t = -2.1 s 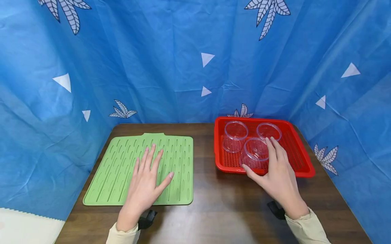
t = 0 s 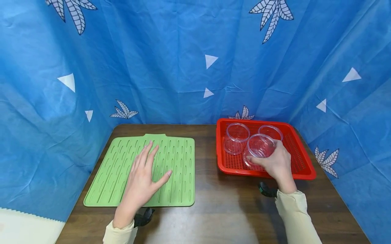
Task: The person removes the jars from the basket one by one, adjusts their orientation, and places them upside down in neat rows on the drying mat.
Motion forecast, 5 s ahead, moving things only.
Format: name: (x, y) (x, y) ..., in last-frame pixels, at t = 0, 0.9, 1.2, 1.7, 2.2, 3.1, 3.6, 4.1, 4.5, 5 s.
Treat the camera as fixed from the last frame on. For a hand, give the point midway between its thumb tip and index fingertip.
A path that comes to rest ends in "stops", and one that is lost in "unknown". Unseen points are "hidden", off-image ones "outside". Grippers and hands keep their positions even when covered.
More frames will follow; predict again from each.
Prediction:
clear plastic jar: (258, 151) (255, 143) (243, 145) (227, 147) (221, 145) (219, 142) (212, 141) stops
left hand: (163, 160) (175, 149) (186, 145) (204, 147) (209, 145) (208, 144) (199, 141) (197, 142) stops
right hand: (263, 149) (255, 141) (244, 142) (219, 145) (211, 137) (208, 140) (212, 152) (231, 139) stops

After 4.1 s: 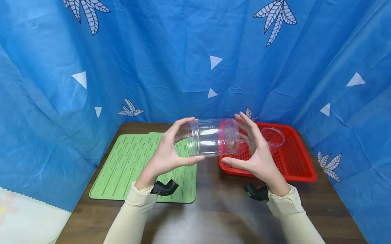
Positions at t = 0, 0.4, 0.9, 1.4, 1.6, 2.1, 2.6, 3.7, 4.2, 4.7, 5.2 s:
clear plastic jar: (214, 138) (214, 139) (214, 140) (208, 136) (205, 133) (194, 126) (180, 124) (140, 121) (129, 129) (124, 135) (124, 137)
left hand: (199, 139) (197, 140) (197, 140) (190, 135) (186, 135) (179, 143) (163, 157) (122, 179) (119, 183) stops
right hand: (232, 136) (230, 137) (231, 138) (226, 132) (223, 130) (207, 122) (185, 119) (140, 116) (125, 125) (120, 130) (118, 130)

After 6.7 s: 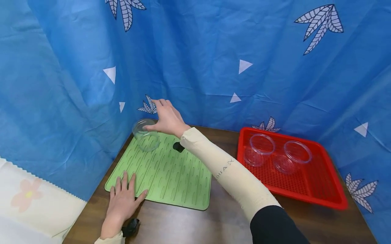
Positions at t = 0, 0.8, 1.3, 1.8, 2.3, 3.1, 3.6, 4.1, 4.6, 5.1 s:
clear plastic jar: (259, 150) (259, 150) (259, 150) (259, 150) (259, 150) (259, 150) (261, 148) (261, 148) (266, 146) (275, 145)
right hand: (146, 113) (209, 103) (250, 100) (270, 114) (272, 129) (267, 142) (266, 145) (266, 146) (270, 143) (279, 141)

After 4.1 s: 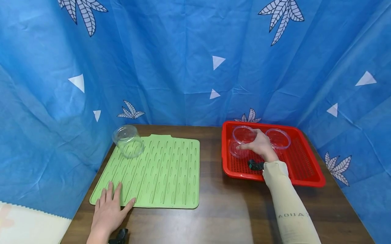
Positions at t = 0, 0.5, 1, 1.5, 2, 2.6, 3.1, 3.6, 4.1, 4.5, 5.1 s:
clear plastic jar: (242, 142) (246, 140) (254, 137) (254, 130) (247, 124) (241, 120) (235, 121) (239, 122) (237, 124) (231, 126) (228, 131)
left hand: (125, 194) (125, 194) (128, 184) (154, 157) (175, 139) (200, 124) (216, 120) (221, 121) (218, 123) (213, 124) (207, 128)
right hand: (246, 139) (249, 136) (256, 133) (254, 126) (247, 122) (237, 117) (222, 117) (221, 118) (218, 120) (213, 131) (244, 125)

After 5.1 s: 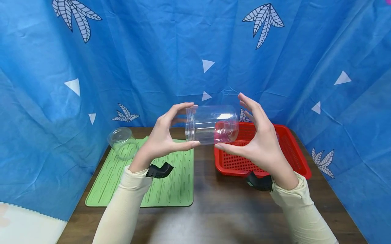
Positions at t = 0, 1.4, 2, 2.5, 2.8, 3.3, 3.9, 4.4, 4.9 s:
clear plastic jar: (212, 124) (209, 127) (198, 124) (186, 125) (176, 126) (167, 131) (157, 139) (154, 142) (152, 143)
left hand: (196, 124) (191, 125) (182, 132) (164, 155) (148, 164) (128, 179) (123, 183) stops
right hand: (228, 120) (223, 124) (211, 119) (188, 119) (176, 121) (166, 126) (150, 134) (147, 136) (146, 138)

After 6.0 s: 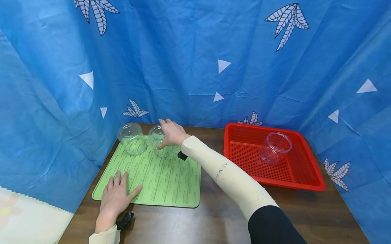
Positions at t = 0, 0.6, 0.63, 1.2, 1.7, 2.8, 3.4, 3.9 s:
right hand: (156, 134) (165, 127) (167, 127) (198, 108) (237, 102) (289, 124) (287, 137) (282, 144)

